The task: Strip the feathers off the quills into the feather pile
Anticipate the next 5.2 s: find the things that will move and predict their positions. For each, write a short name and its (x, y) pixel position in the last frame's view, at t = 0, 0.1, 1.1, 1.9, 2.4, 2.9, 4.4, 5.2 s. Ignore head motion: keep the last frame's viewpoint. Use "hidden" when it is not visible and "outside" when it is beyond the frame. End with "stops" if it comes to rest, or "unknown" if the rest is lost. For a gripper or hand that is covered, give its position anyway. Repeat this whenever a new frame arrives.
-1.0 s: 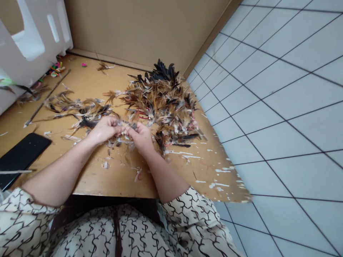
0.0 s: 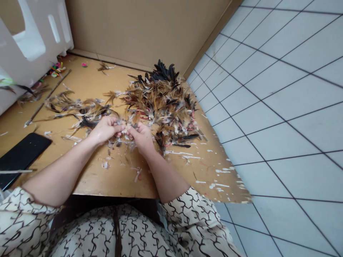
small brown and black feather bunch: (125, 125) (125, 124) (126, 125) (126, 127) (126, 127) (127, 126) (132, 124) (135, 123)

